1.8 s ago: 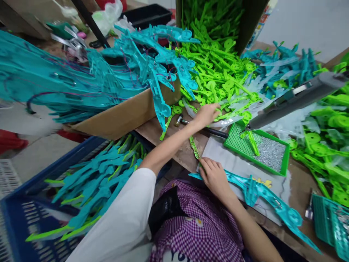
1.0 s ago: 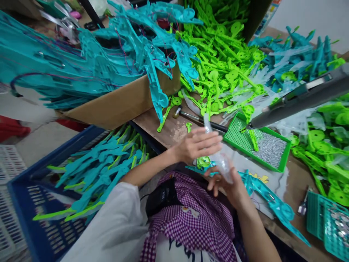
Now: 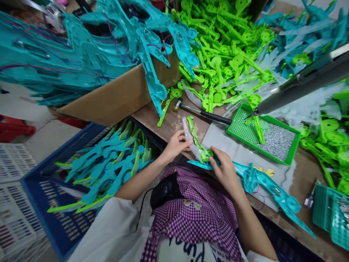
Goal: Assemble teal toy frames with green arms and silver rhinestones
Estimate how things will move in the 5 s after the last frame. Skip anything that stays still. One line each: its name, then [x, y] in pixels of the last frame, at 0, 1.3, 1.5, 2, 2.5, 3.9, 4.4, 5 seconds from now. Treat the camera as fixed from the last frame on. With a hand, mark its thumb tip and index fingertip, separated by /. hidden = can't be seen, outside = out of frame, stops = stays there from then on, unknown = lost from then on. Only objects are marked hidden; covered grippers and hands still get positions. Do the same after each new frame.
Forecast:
green plastic arm cover with round end: [168, 103] [168, 103] [168, 103] [168, 103] [159, 121] [201, 143] stops
left hand: [194, 141]/[189, 132] [194, 138]/[193, 127] [192, 135]/[191, 125] [164, 124]/[164, 121] [142, 139]/[145, 136] [194, 127]/[198, 120] [196, 128]/[199, 123] [196, 129]/[198, 124]
right hand: [210, 159]/[210, 148] [209, 158]/[204, 149] [209, 158]/[204, 149] [216, 159]/[214, 148] [206, 152]/[202, 139] [211, 148]/[208, 147] [209, 154]/[208, 146] [204, 163]/[199, 152]

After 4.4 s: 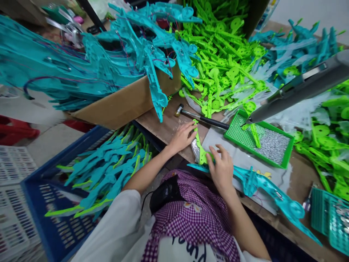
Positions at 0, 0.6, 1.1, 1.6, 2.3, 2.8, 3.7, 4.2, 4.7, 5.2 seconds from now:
gray electric screwdriver: [294, 90] [294, 90] [294, 90] [294, 90] [299, 86] [285, 89] [318, 84] [209, 92] [202, 94] [246, 84]
right hand: [208, 156]/[207, 149] [203, 165]/[199, 155] [207, 171]/[202, 157] [202, 172]/[201, 157] [270, 93]/[267, 91] [273, 88]/[261, 92] [303, 85]/[283, 83] [199, 96]/[194, 98] [192, 99]/[190, 105] [231, 89]/[220, 93]

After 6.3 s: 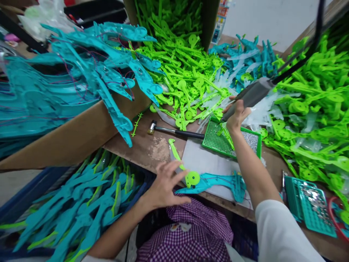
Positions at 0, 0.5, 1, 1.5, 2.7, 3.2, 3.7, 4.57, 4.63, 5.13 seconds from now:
green plastic arm cover with round end: [182, 164] [183, 157] [183, 161] stops
gray electric screwdriver: [248, 98] [258, 117] [254, 147] [240, 155] [194, 136] [203, 141] [205, 142] [196, 137] [195, 137] [190, 134]
left hand: [187, 191]/[187, 167] [186, 184]/[195, 173] [199, 164]/[201, 158] [194, 168]/[196, 164] [195, 188]/[198, 173] [183, 162]/[182, 157] [184, 161]/[183, 161] [196, 188]/[198, 176] stops
right hand: [241, 99]/[230, 99] [247, 122]/[229, 117] [246, 158]/[217, 142] [226, 170]/[203, 151] [183, 144]/[179, 143] [192, 152]/[181, 144] [193, 155]/[182, 146] [183, 148]/[178, 148] [182, 146]/[178, 146] [173, 145]/[177, 145]

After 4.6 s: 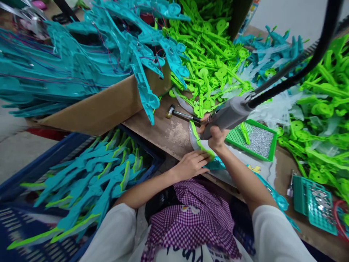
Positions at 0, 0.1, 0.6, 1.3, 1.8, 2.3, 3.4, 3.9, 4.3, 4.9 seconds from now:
green plastic arm cover with round end: [200, 143] [200, 143] [200, 143] [203, 147] [207, 144] [208, 144] [201, 148] stops
gray electric screwdriver: [225, 119] [224, 119] [215, 117] [321, 159] [325, 113] [296, 111] [244, 142] [253, 144] [259, 145] [281, 142]
left hand: [210, 171]/[212, 161] [210, 171]/[212, 161] [209, 171]/[211, 162] [215, 156]/[216, 154] [214, 155]/[213, 154] [216, 154]/[215, 154] [210, 150]/[212, 151] unknown
right hand: [212, 127]/[202, 130] [211, 126]/[202, 127] [198, 126]/[198, 128] [308, 157]/[273, 140] [327, 118]/[299, 116] [295, 112]/[276, 112] [235, 156]/[218, 146] unknown

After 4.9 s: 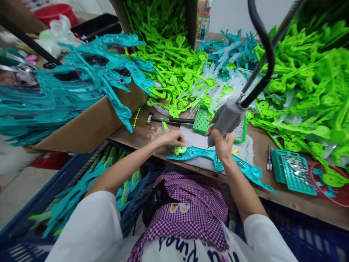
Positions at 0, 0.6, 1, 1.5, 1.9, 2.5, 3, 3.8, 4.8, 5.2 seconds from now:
teal plastic toy frame: [219, 160] [212, 156] [213, 156] [213, 154] [221, 153] [224, 149] stops
translucent curved plastic blade: hidden hidden hidden [166, 137] [173, 134] [171, 132] stops
green plastic arm cover with round end: [172, 141] [167, 138] [167, 137] [172, 137] [181, 134] [177, 133] stops
gray electric screwdriver: [227, 121] [208, 63] stops
left hand: [183, 145]/[182, 144] [177, 143]/[176, 142] [186, 144]/[189, 139] [226, 155]/[229, 157] [236, 169]/[249, 145] [258, 159]/[266, 135] [245, 144]/[245, 147] [243, 140]/[242, 143] [236, 157]/[236, 156] [240, 153]/[240, 154]
right hand: [212, 130]/[209, 134] [229, 163]/[229, 159] [227, 173]/[225, 174] [283, 195]/[276, 197] [267, 164]/[264, 167] [252, 148]/[246, 148] [276, 114]/[275, 111] [268, 109]/[274, 106] [248, 172]/[243, 160] [243, 161]/[246, 146]

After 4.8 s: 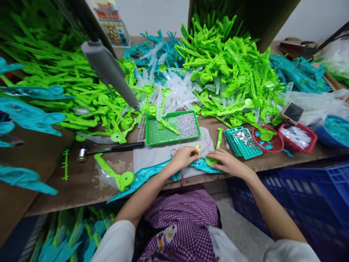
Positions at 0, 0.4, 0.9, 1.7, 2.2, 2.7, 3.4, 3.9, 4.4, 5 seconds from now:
teal plastic toy frame: [173, 168] [173, 168] [172, 165] [180, 162] stops
green ribbed plastic arm with round end: [216, 151] [211, 148] [211, 151] [212, 148] [213, 148] [213, 146] [209, 150] stops
left hand: [199, 157]/[199, 155] [197, 155]/[199, 154] [177, 171]/[179, 162] [214, 151]/[215, 152] [212, 151]/[211, 151] [215, 163]/[214, 156] [206, 172]/[209, 165] [206, 171]/[209, 164] [209, 149]/[210, 149] [215, 148]/[215, 149]
right hand: [212, 166]/[205, 156] [202, 161]/[199, 145] [217, 161]/[217, 168] [216, 151]/[215, 151] [214, 151]/[212, 152] [220, 140]/[218, 140] [213, 141]/[214, 143] stops

